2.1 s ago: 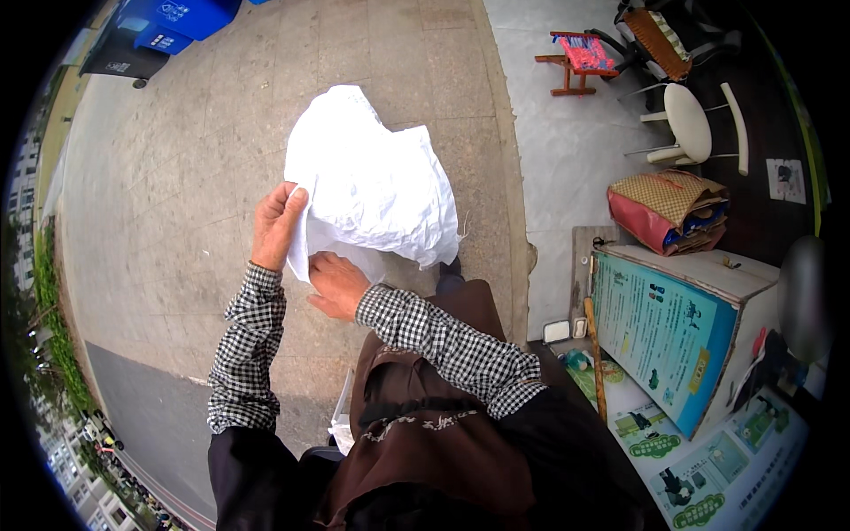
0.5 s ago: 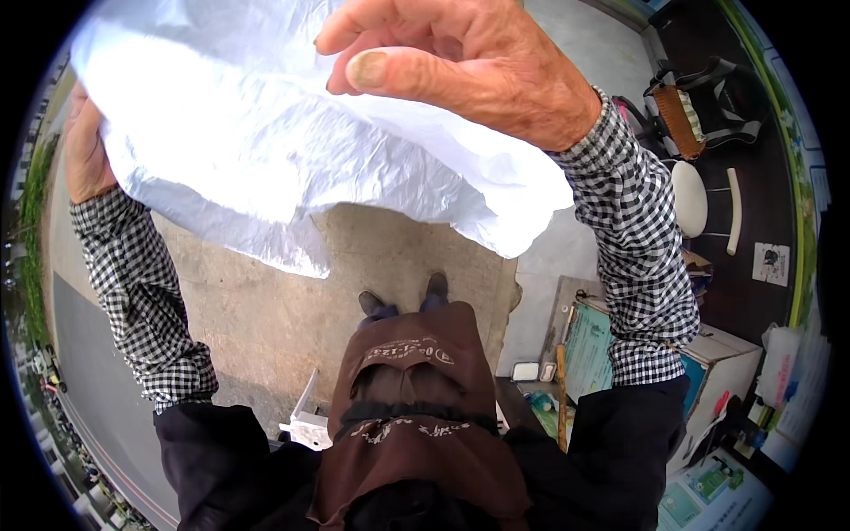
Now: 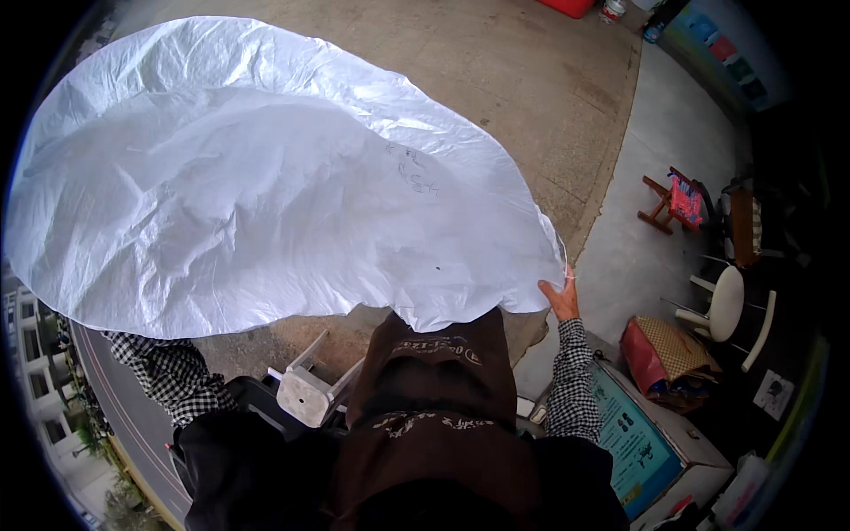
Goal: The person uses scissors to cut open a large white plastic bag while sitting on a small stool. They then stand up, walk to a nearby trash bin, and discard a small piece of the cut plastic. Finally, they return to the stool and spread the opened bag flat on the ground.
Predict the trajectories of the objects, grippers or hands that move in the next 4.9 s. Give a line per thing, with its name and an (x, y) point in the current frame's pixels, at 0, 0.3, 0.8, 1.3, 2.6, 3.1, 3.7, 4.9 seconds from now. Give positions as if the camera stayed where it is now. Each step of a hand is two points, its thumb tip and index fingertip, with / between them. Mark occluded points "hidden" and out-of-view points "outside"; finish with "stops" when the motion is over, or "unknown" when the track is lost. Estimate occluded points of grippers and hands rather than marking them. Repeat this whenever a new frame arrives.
large white plastic bag: (279, 192) (294, 176) (447, 174) (483, 201) (495, 223) (481, 214) (487, 210) (505, 214)
left hand: (52, 195)/(64, 144) (78, 148)/(86, 124) (140, 146)/(145, 140) (216, 227)/(214, 223) (547, 309)/(542, 307) (525, 258)/(526, 268) (562, 242)/(560, 270) (483, 201)/(481, 200)
right hand: (539, 282)/(561, 263) (543, 228)/(540, 225) (682, 199)/(683, 190) (670, 279)/(672, 270) (624, 291)/(623, 283) (601, 286)/(602, 280) (613, 267)/(604, 277) (621, 267)/(602, 275)

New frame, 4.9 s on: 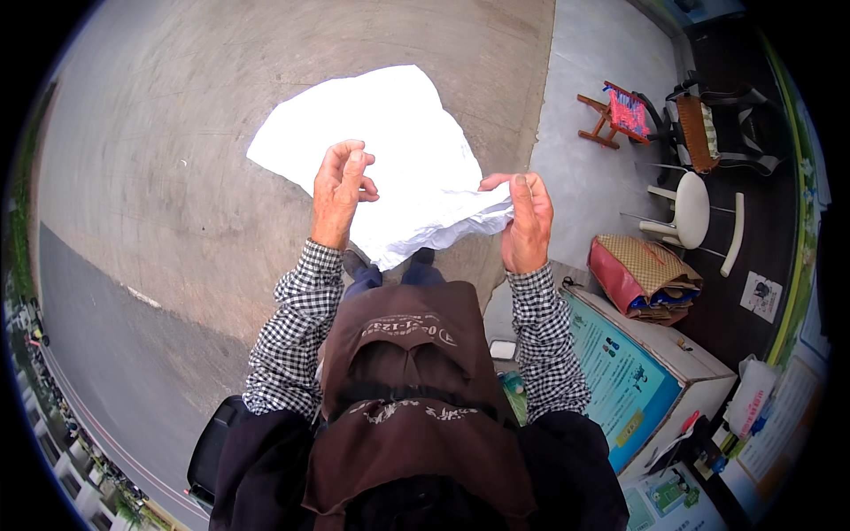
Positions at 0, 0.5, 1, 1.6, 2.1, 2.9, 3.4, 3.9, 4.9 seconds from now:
large white plastic bag: (385, 157) (441, 152) (463, 197) (486, 205) (551, 221) (519, 213) (527, 220) (520, 214) (520, 227)
black-handled scissors: hidden (572, 283) (572, 283) (572, 283) (572, 283) (572, 283) (572, 284) (565, 282) (574, 223)
left hand: (360, 150)/(365, 151) (474, 227)/(480, 213) (464, 262)/(452, 264) (518, 261)/(505, 264) (549, 251)/(543, 252) (578, 257)/(576, 253) (560, 282)/(563, 281) (555, 274)/(560, 272) (566, 230)/(557, 223)
right hand: (523, 178)/(506, 191) (534, 209)/(517, 213) (526, 263)/(508, 264) (520, 287)/(527, 277) (551, 287)/(547, 283) (529, 273)/(521, 275) (520, 272)/(516, 270) (514, 272)/(513, 267) (541, 260)/(537, 262)

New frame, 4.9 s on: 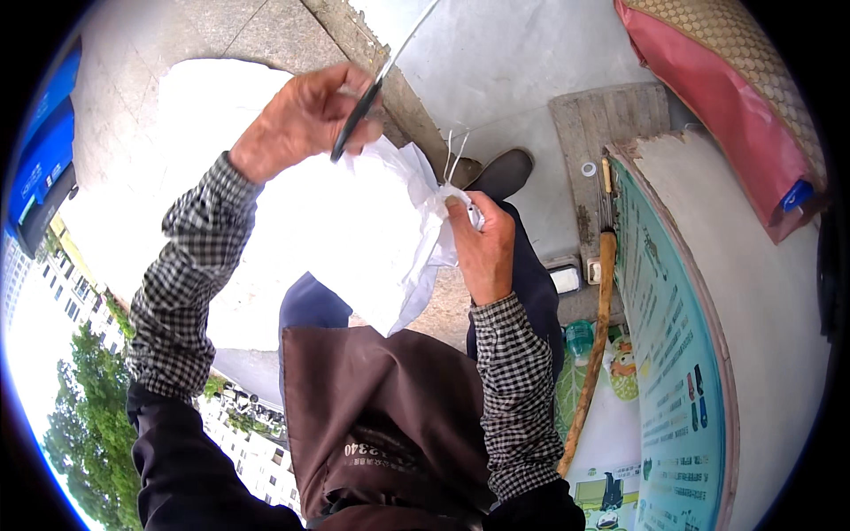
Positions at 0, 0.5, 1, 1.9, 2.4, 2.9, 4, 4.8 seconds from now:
large white plastic bag: (312, 206) (302, 151) (300, 150) (324, 205) (307, 147) (333, 148) (196, 238) (127, 468)
black-handled scissors: (377, 84) (401, 187) (409, 202) (424, 133) (576, 134) (628, 124) (606, 144) (606, 144)
left hand: (381, 127)/(384, 101) (369, 229)/(392, 195) (378, 231)/(397, 202) (391, 152)/(403, 128) (561, 145)/(559, 126) (602, 139)/(608, 133) (375, 322)/(348, 301) (218, 362)/(252, 294)
right hand: (447, 203)/(452, 203) (473, 193)/(467, 189) (453, 203)/(447, 200) (458, 196)/(450, 190) (405, 243)/(410, 215) (402, 267)/(412, 222) (315, 272)/(327, 214) (134, 490)/(126, 463)

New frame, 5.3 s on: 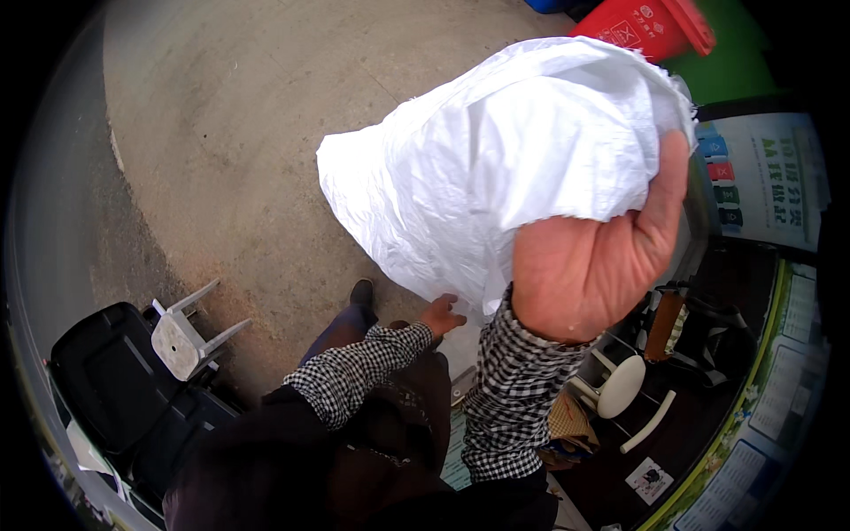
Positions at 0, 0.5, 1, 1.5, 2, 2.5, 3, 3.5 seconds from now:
large white plastic bag: (491, 173) (568, 160) (595, 185) (488, 234) (464, 260) (447, 259) (432, 249) (445, 250)
left hand: (461, 322)/(449, 302) (439, 283)/(469, 281) (499, 260)/(501, 250) (324, 227)/(318, 228) (345, 382)/(339, 367) (317, 293)/(306, 297) (299, 242)/(293, 223) (255, 181)/(266, 155)

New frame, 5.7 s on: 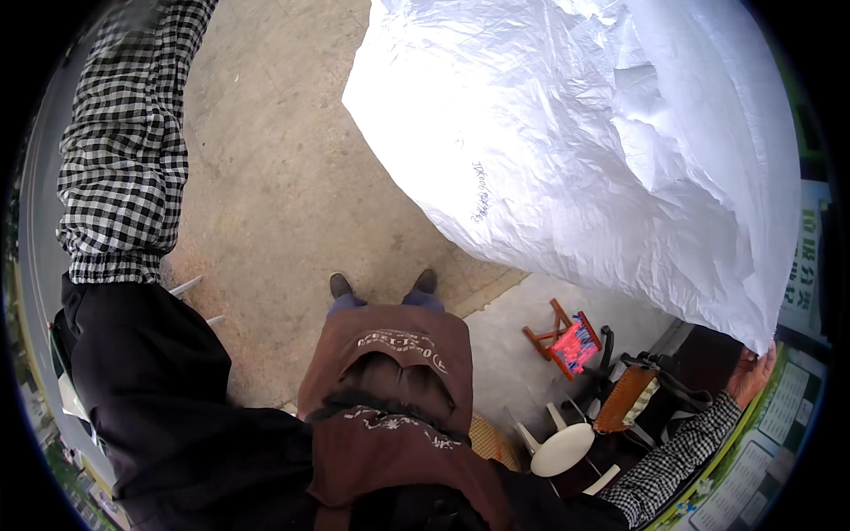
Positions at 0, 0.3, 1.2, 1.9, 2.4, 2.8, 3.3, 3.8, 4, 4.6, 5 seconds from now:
large white plastic bag: (584, 146) (592, 79) (449, 25) (439, 46) (430, 32) (440, 52) (432, 60) (429, 49) (407, 49) stops
right hand: (764, 350)/(768, 337) (726, 309)/(725, 304) (433, 216)/(433, 209) (311, 198)/(303, 198) (289, 215)/(282, 222) (290, 282)/(283, 282) (299, 304)/(297, 299) (364, 134)/(370, 127) (364, 141)/(369, 134) (454, 55)/(465, 58) (440, 46)/(448, 52)

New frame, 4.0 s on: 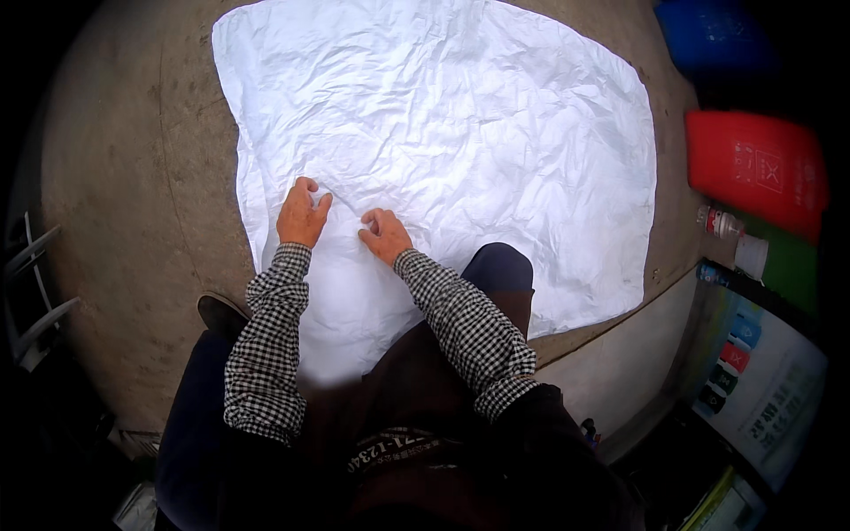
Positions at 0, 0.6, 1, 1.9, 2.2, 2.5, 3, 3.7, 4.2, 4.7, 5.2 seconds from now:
left hand: (327, 199)/(306, 189) (332, 208)/(301, 193) (331, 210)/(300, 198) (328, 217)/(298, 205) (326, 221)/(296, 208) (325, 223)/(295, 210) (325, 226)/(294, 215) stops
right hand: (361, 235)/(367, 223) (478, 147)/(489, 149) (467, 124)/(476, 130) (482, 110)/(480, 122) (456, 103)/(469, 109) (473, 94)/(472, 107) (467, 85)/(475, 92) (480, 74)/(479, 85) (474, 57)/(479, 68) (460, 53)/(468, 63) (509, 95)/(499, 99)

